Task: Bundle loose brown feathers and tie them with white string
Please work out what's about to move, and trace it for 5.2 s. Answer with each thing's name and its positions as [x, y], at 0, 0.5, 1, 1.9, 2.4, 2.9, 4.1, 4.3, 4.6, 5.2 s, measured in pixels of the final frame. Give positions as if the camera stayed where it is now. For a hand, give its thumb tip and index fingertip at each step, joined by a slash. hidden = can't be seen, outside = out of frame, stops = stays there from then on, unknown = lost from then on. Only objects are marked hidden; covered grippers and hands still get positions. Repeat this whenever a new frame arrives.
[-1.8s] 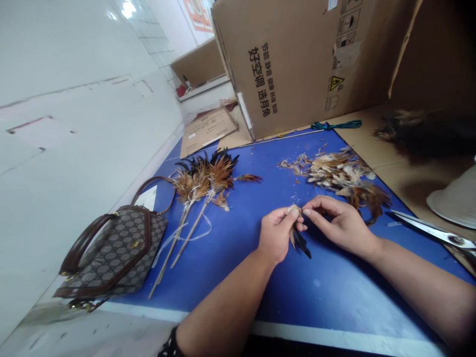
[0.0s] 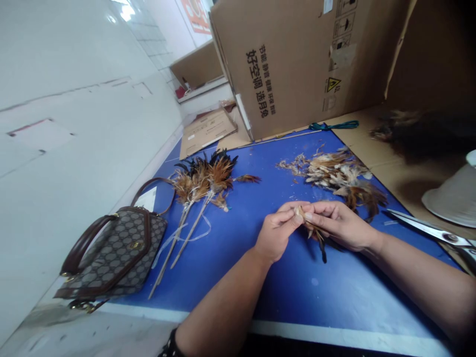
bundle of brown feathers: [312, 228] [303, 226] [293, 226] [295, 224] [296, 224] [295, 222] [277, 212] [275, 213] [283, 218] [298, 218]
left hand: [303, 216]/[312, 210] [301, 215]/[306, 215] [290, 206]/[295, 210] [298, 209]/[302, 209] [297, 210]/[302, 208] [294, 208]/[298, 206] [273, 197]/[274, 199] [271, 196]/[273, 198] [285, 204]/[288, 205] [299, 215]/[309, 217]
right hand: [305, 217]/[304, 226] [309, 217]/[297, 202] [336, 189]/[328, 182] [304, 207]/[303, 211] [300, 212]/[301, 214] [299, 214]/[303, 221] [335, 194]/[328, 191] unknown

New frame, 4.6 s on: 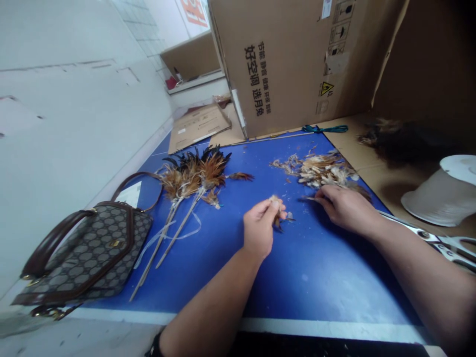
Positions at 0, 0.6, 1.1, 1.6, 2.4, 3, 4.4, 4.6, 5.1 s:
bundle of brown feathers: [277, 215] [291, 215] [294, 219] [292, 218] [289, 214] [289, 213] [275, 205] [284, 208] [282, 214]
left hand: [279, 201]/[282, 203] [292, 213]/[302, 214] [297, 214]/[300, 221] [293, 213]/[297, 221] [289, 209]/[293, 217] [291, 208]/[293, 215] [274, 199]/[277, 200] [280, 203]/[285, 209] [281, 202]/[285, 202]
right hand: [318, 199]/[317, 201] [301, 216]/[296, 205] [304, 216]/[297, 210] [335, 185]/[338, 184] [322, 187]/[324, 186] [328, 183]/[328, 180] unknown

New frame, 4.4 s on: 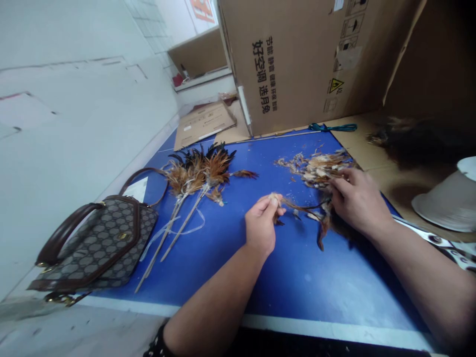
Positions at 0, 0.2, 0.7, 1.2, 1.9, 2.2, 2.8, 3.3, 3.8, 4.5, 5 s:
bundle of brown feathers: [280, 204] [289, 208] [286, 213] [299, 217] [262, 196] [265, 213] [284, 219] [301, 234] [300, 237] [297, 244] [290, 245]
left hand: [279, 198]/[281, 199] [285, 202]/[289, 209] [286, 201]/[289, 201] [298, 210]/[303, 211] [246, 186]/[250, 186] [257, 185]/[259, 189] [284, 198]/[286, 201] [300, 207]/[300, 212] [302, 210]/[299, 217] [309, 220]/[305, 226] [306, 223]/[304, 227]

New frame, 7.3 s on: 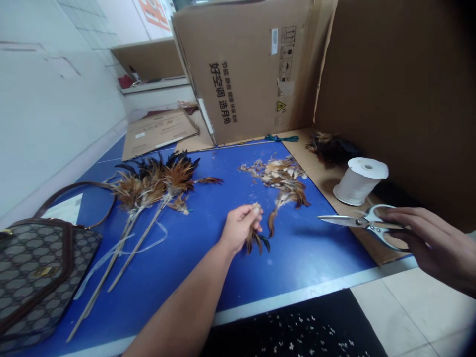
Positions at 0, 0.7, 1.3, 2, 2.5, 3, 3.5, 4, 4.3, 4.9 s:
bundle of brown feathers: [256, 234] [300, 253] [303, 257] [291, 245] [213, 203] [178, 226] [180, 220] [184, 215] [240, 211] [267, 222]
white-handled scissors: [368, 223] [311, 224] [321, 220] [297, 220] [216, 185] [195, 215] [193, 215] stops
spool of white string: [359, 181] [359, 181] [359, 181] [359, 181] [359, 181] [359, 181] [348, 191] stops
long brown feather: [272, 220] [272, 220] [272, 220] [272, 220] [272, 220] [272, 220] [272, 220] [272, 220] [269, 221] [289, 218]
left hand: [261, 209]/[262, 213] [313, 240]/[315, 249] [315, 242]/[317, 250] [293, 222]/[295, 227] [211, 182]/[211, 188] [198, 211]/[196, 213] [195, 210]/[190, 213] [198, 198]/[196, 204] [243, 189]/[242, 195] [270, 194]/[270, 201]
right hand: [385, 229]/[379, 217] [330, 238]/[321, 222] [345, 235]/[332, 218] [331, 245]/[322, 234] [380, 215]/[384, 214] [351, 232]/[338, 228] [325, 231]/[320, 228] unknown

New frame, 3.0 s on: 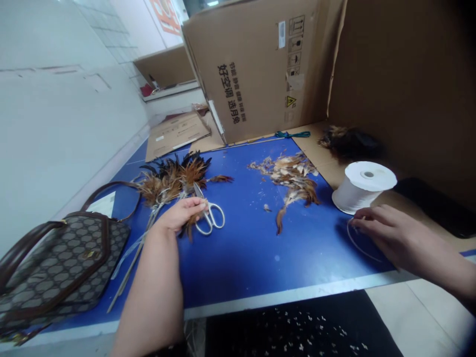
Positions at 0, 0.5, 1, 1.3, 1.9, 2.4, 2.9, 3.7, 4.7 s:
bundle of brown feathers: [192, 220] [194, 215] [197, 211] [247, 208] [275, 219] [273, 218] [274, 219] [276, 220] [269, 216]
long brown feather: [280, 217] [280, 217] [280, 217] [279, 217] [295, 217] [293, 221] [292, 222] [283, 219] [284, 217]
left hand: [210, 207]/[209, 209] [207, 207]/[203, 209] [209, 195]/[208, 200] [250, 186]/[250, 192] [278, 191]/[278, 199] [273, 195]/[272, 201] [275, 197]/[277, 201] [272, 199]/[276, 200] [268, 193]/[268, 198]
right hand: [365, 232]/[350, 227] [336, 230]/[330, 227] unknown

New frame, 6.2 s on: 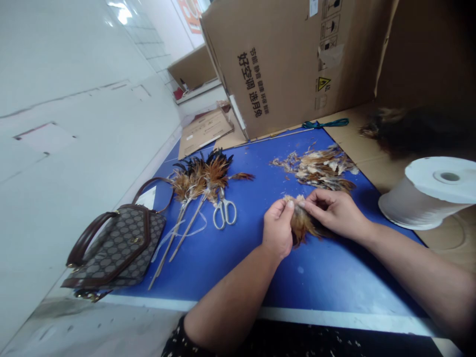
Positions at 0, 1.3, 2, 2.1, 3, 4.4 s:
bundle of brown feathers: [300, 220] [300, 222] [303, 224] [303, 225] [297, 234] [301, 230]
left hand: [297, 201]/[297, 202] [296, 199]/[297, 202] [300, 201]/[300, 205] [303, 202]/[303, 206] [307, 210]/[306, 216] [303, 205]/[304, 209]
right hand: [300, 206]/[307, 211] [303, 205]/[294, 196] [306, 203]/[300, 207] [305, 203]/[300, 207] [302, 207]/[292, 206] [308, 202]/[297, 188]

